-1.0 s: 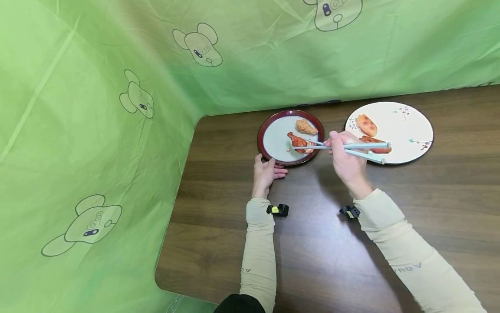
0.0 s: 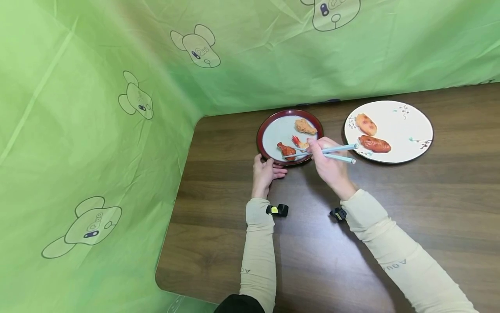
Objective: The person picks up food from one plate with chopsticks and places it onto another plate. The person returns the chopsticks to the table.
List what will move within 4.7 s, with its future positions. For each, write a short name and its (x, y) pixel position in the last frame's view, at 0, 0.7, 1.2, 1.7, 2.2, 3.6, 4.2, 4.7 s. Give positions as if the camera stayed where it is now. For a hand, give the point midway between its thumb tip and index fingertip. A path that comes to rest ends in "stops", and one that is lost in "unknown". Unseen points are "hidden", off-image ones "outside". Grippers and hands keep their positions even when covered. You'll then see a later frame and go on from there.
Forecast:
light blue chopsticks: (323, 152) (318, 154) (321, 155) (339, 152) (365, 149) (421, 155) (425, 156) (421, 155)
right hand: (315, 146) (310, 147) (313, 147) (331, 143) (362, 134) (413, 145) (419, 143) (416, 142)

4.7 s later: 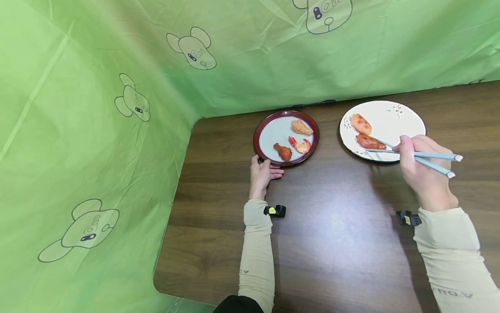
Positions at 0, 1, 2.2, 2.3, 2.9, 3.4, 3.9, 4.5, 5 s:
light blue chopsticks: (413, 156) (432, 137) (422, 141) (424, 141) (427, 144) (429, 146) (429, 145) (412, 142) (372, 139)
red-brown chicken wing: (370, 143) (363, 137) (358, 137) (357, 137) (358, 138) (359, 138) (361, 134) (343, 130) (312, 132)
right hand: (409, 143) (439, 118) (424, 119) (426, 119) (434, 123) (438, 126) (443, 126) (421, 122) (383, 119)

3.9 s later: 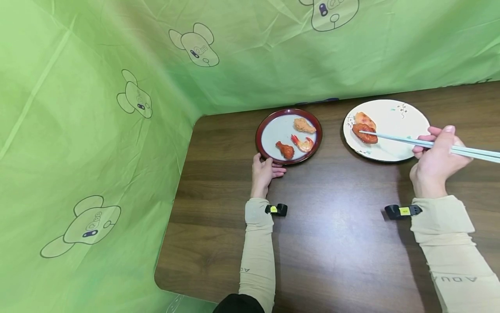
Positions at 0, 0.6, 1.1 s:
light blue chopsticks: (434, 145) (417, 142) (376, 139)
red-brown chicken wing: (365, 133) (347, 130) (316, 131)
right hand: (449, 126) (426, 122) (388, 119)

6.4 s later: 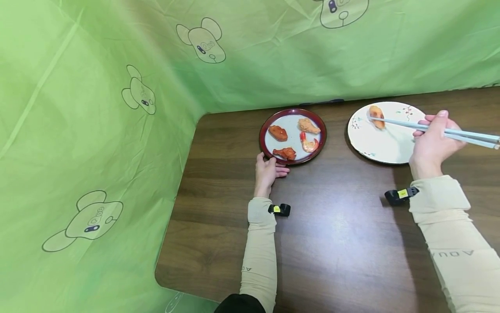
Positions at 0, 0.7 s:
light blue chopsticks: (435, 130) (407, 130)
pale golden chicken wing: (377, 116) (346, 115)
right hand: (448, 112) (421, 110)

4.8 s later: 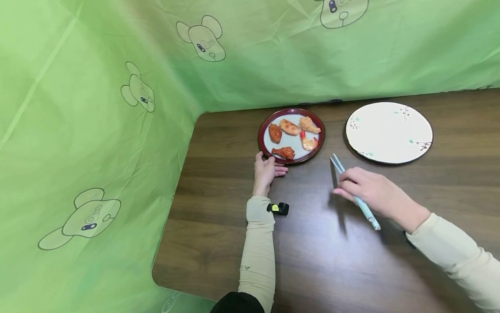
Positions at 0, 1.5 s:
light blue chopsticks: (355, 191) (343, 192)
right hand: (346, 194) (353, 201)

